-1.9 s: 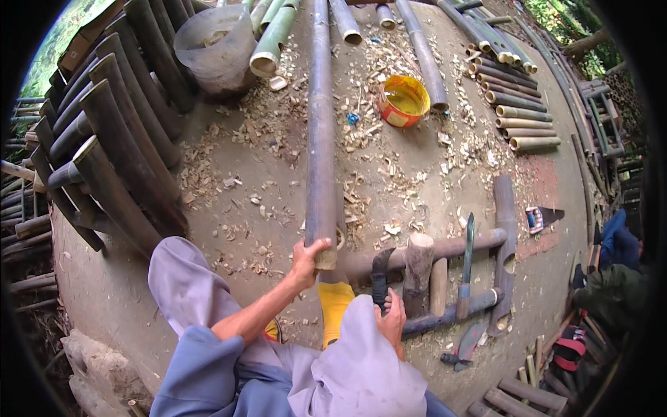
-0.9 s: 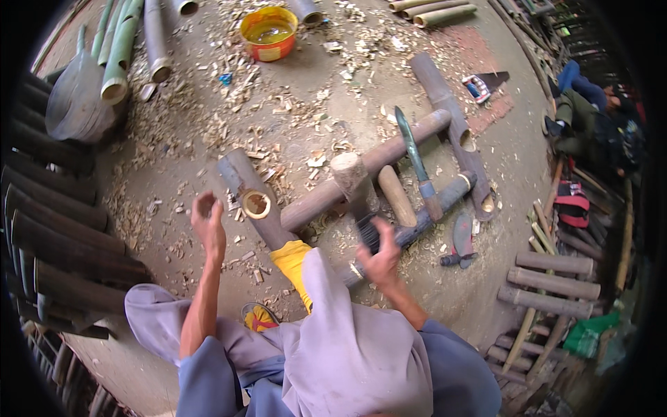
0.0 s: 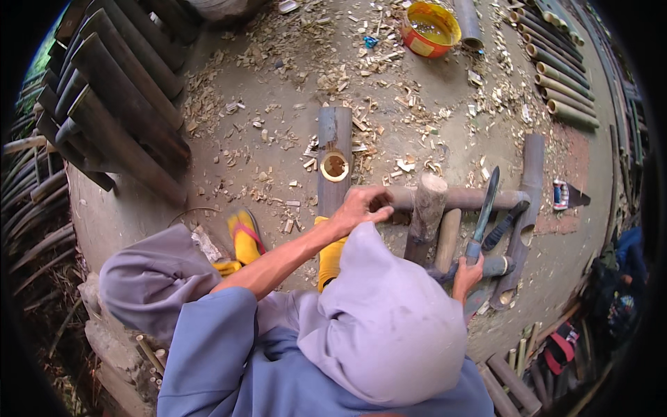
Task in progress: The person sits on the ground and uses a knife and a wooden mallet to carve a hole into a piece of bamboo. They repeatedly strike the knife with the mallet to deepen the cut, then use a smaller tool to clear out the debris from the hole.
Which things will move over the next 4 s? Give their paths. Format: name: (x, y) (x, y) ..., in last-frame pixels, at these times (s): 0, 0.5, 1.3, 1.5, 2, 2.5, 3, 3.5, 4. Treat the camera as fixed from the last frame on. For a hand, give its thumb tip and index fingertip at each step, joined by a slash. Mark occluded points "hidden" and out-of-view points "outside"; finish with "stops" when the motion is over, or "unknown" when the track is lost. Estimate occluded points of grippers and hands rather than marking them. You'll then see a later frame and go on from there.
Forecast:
long knife with blue-gray handle: (483, 222) (328, 89) (290, 146) (290, 145) (291, 145) (291, 147) (289, 149) (291, 150) (296, 154)
thick wooden log mallet: (425, 217) (437, 213) (374, 170) (372, 171) (371, 171) (398, 99) (378, 52) (374, 65) (331, 132)
left hand: (391, 214)/(390, 202) (320, 149)/(320, 130) (270, 152)/(262, 152) (270, 152)/(264, 151) (269, 151)/(263, 151) (269, 155)/(262, 153) (271, 156)/(257, 156) (273, 159)/(260, 158) (275, 163)/(260, 162)
right hand: (463, 254)/(479, 251) (420, 225)/(460, 211) (364, 207)/(394, 162) (363, 207)/(394, 161) (365, 208)/(394, 161) (370, 155)/(419, 91) (359, 84)/(396, 21) (345, 118)/(378, 50) (349, 169)/(363, 111)

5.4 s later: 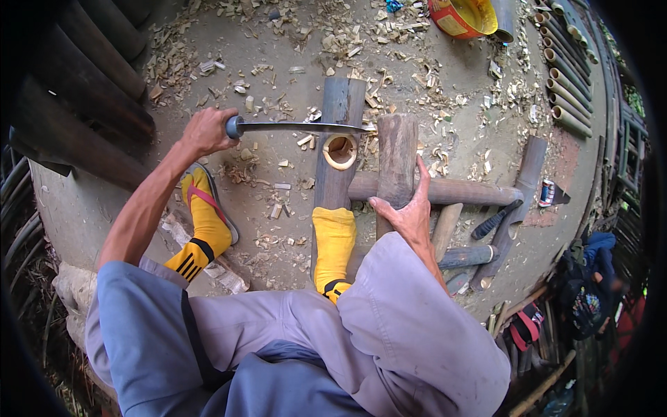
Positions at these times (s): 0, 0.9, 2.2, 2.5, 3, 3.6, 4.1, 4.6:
long knife with blue-gray handle: (287, 126) (278, 125) (274, 126) (273, 129) (278, 134) (263, 149) (285, 169) (279, 167)
thick wooden log mallet: (396, 169) (415, 149) (376, 131) (370, 138) (377, 103) (379, 133) (414, 188) (389, 192)
left hand: (233, 137)/(233, 122) (228, 136)/(229, 119) (228, 134)/(231, 119) (228, 137)/(235, 121) (227, 142)/(235, 124) (228, 154)/(233, 137) (233, 169)/(241, 149) (229, 168)/(234, 151)
right hand: (376, 201)/(417, 156) (387, 193)/(446, 129) (376, 161)/(392, 85) (373, 164)/(373, 96) (365, 154)/(380, 75) (383, 169)/(396, 102) (403, 217)/(436, 167) (388, 232)/(410, 182)

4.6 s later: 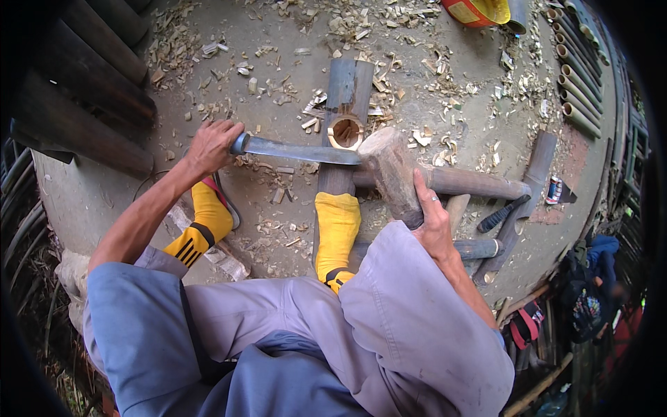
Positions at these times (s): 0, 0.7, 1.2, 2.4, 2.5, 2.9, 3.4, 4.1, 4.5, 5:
long knife with blue-gray handle: (283, 150) (285, 143) (285, 142) (284, 124) (285, 153) (281, 136) (467, 166) (480, 201) stops
thick wooden log mallet: (396, 179) (360, 178) (343, 235) (420, 179) (434, 171) (369, 183) (428, 219) (447, 209) (478, 141) (504, 82)
left hand: (232, 151)/(237, 133) (228, 141)/(238, 124) (228, 139)/(239, 121) (240, 129)/(241, 116) (237, 135)/(243, 123) (244, 143)/(247, 131) (432, 232)/(447, 190) (330, 148)/(331, 128) (323, 136)/(325, 117) (324, 129)/(311, 109)
right hand: (393, 221)/(417, 170) (376, 206)/(343, 192) (371, 213)/(333, 208) (410, 194)/(435, 138) (416, 197)/(450, 143) (378, 221)/(393, 177) (422, 225)/(451, 206) (419, 236)/(458, 228) (477, 174)/(487, 167) (487, 214)/(504, 213)

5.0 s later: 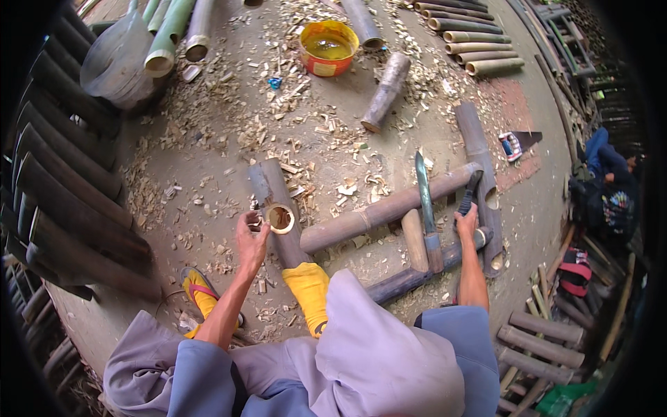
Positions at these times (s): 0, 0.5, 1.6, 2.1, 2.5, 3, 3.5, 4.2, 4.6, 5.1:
small curved knife with black wrapped handle: (470, 194) (356, 54) (323, 223) (298, 259) (307, 209) (308, 215) (290, 261) (302, 206) (311, 222) (286, 184)
left hand: (267, 223)/(253, 212) (271, 224)/(266, 221) (313, 222)/(325, 216) (295, 243)/(303, 255) (300, 207)/(314, 205) (303, 213)/(318, 209) (289, 245)/(294, 259) (292, 211)/(305, 203) (307, 212)/(318, 217) (278, 215)/(295, 203)
right hand: (455, 211)/(471, 198) (368, 71)/(369, 55) (352, 215)/(336, 209) (307, 283)/(308, 263) (332, 215)/(324, 201) (331, 207)/(323, 202) (295, 283)/(302, 265) (318, 205)/(310, 197) (326, 232)/(320, 217) (296, 200)/(300, 194)

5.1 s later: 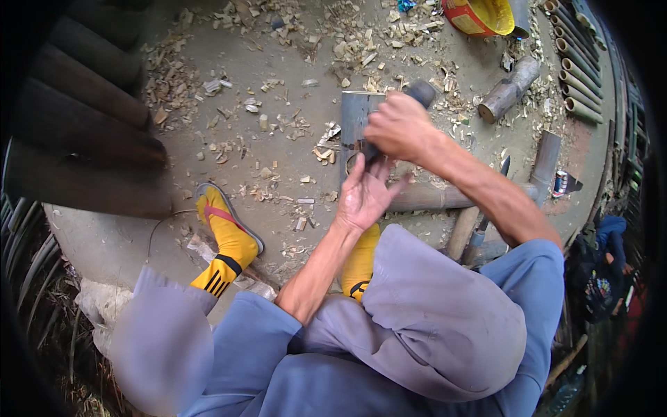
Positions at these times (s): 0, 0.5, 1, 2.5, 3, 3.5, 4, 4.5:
small curved knife with black wrapped handle: (388, 130) (376, 190) (296, 195) (299, 213) (302, 177) (326, 234) (313, 154) (293, 200)
left hand: (365, 163)/(384, 153) (365, 227)/(357, 205) (291, 214)/(284, 196) (272, 226)/(280, 198) (263, 180)/(273, 164) (334, 251)/(323, 237) (280, 148)/(289, 138) (283, 219)/(280, 201)
right hand: (387, 149)/(393, 145) (377, 216)/(367, 194) (304, 197)/(295, 189) (312, 217)/(294, 200) (305, 190)/(302, 163) (334, 229)/(325, 229) (320, 160)/(321, 141) (311, 192)/(300, 186)

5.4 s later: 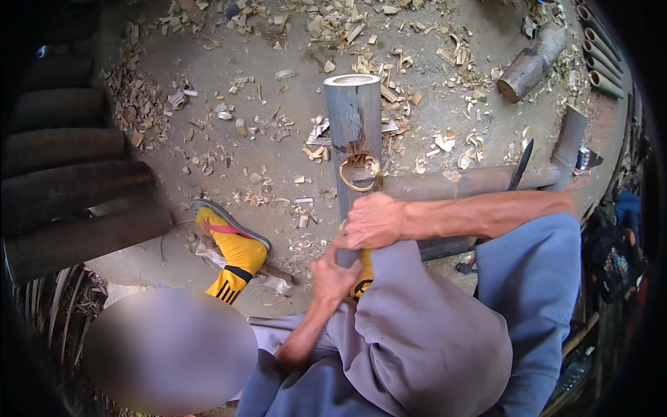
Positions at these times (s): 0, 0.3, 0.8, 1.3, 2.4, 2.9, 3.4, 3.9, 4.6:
small curved knife with black wrapped handle: (350, 242) (285, 196) (344, 144) (401, 212) (419, 192) (424, 175) (408, 203) (393, 199) (392, 210)
left hand: (358, 254)/(348, 243) (273, 216)/(269, 193) (313, 150)/(312, 138) (392, 251)/(378, 214) (404, 168)/(413, 181) (399, 173)/(412, 156) (396, 186)/(405, 198) (390, 184)/(396, 191) (387, 196)/(396, 209)
right hand: (358, 237)/(360, 236) (308, 198)/(289, 187) (339, 166)/(343, 141) (390, 235)/(397, 211) (425, 215)/(433, 193) (441, 162)/(431, 154) (422, 218)/(417, 200) (410, 220)/(405, 194) (401, 232)/(398, 207)

